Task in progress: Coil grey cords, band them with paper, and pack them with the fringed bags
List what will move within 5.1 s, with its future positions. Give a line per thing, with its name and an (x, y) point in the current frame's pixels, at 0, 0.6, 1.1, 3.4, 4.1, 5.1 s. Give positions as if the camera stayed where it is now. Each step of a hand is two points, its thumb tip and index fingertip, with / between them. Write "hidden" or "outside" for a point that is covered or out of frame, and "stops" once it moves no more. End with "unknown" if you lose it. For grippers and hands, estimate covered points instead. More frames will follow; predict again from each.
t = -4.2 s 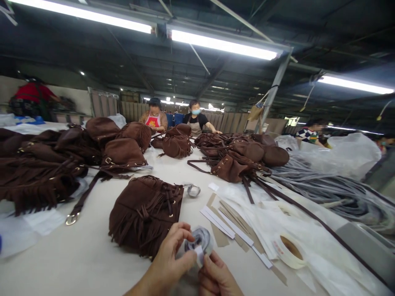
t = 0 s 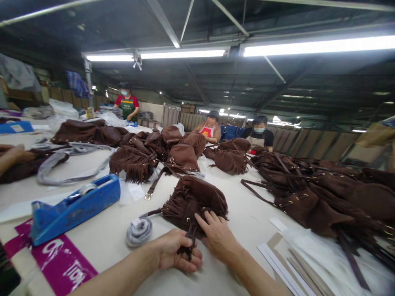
left hand: (198, 242)/(196, 244) (194, 239)/(195, 246) (198, 232)/(198, 239) (191, 233)/(190, 231) (187, 239)/(185, 225) (191, 241)/(188, 234)
right hand: (205, 231)/(195, 215) (201, 240)/(192, 241) (180, 274)/(167, 272) unknown

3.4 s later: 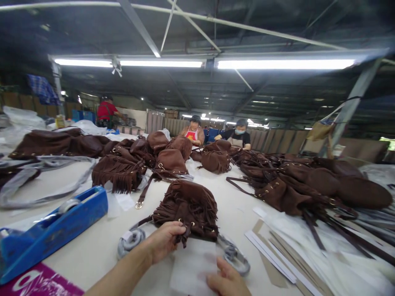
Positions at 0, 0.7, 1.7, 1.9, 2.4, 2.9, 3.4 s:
left hand: (188, 234)/(186, 232) (184, 241)/(180, 228) (187, 242)/(184, 236) (184, 241)/(183, 234) (184, 242)/(181, 235) (185, 245)/(182, 237) (193, 237)/(189, 241)

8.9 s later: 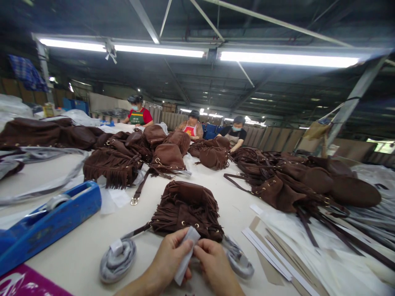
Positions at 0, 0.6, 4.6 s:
brown fringed bag: (187, 210) (188, 210) (124, 163)
brown fringed bag: (112, 166) (112, 166) (170, 175)
left hand: (197, 238)/(195, 231) (196, 258)/(192, 229) (136, 178)/(134, 174)
right hand: (190, 247)/(196, 255) (195, 238)/(188, 238) (187, 181)/(184, 184)

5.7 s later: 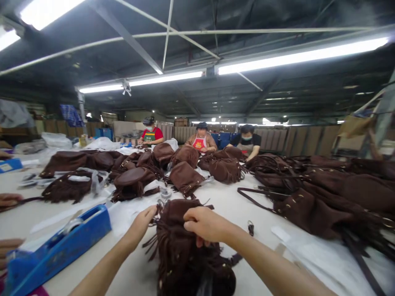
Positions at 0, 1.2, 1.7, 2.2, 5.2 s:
brown fringed bag: (188, 247) (185, 240) (194, 235) (186, 238) (181, 254)
left hand: (155, 207)/(162, 205) (186, 254)/(187, 249) (171, 253)/(179, 248) (176, 270)/(183, 272) outside
right hand: (190, 224)/(187, 228) (208, 287)/(193, 258) unknown

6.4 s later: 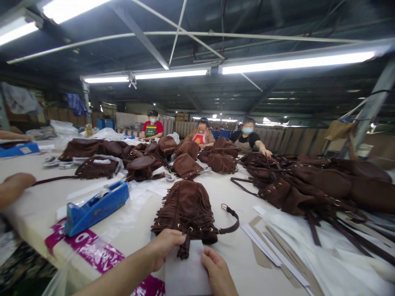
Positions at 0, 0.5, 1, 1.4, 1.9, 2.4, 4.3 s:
translucent white paper sheet: (186, 268) (183, 266) (180, 261) (177, 264) (183, 262) (186, 263) hidden
left hand: (188, 243)/(187, 247) (182, 244)/(181, 238) (180, 248)/(182, 241) (181, 249)/(183, 240) (180, 242)/(181, 247) (188, 244)/(185, 250) unknown
right hand: (199, 257)/(196, 256) (194, 249)/(192, 250) (196, 247)/(189, 247) (188, 240)/(194, 252) (185, 240)/(192, 251) (187, 247)/(186, 249) unknown

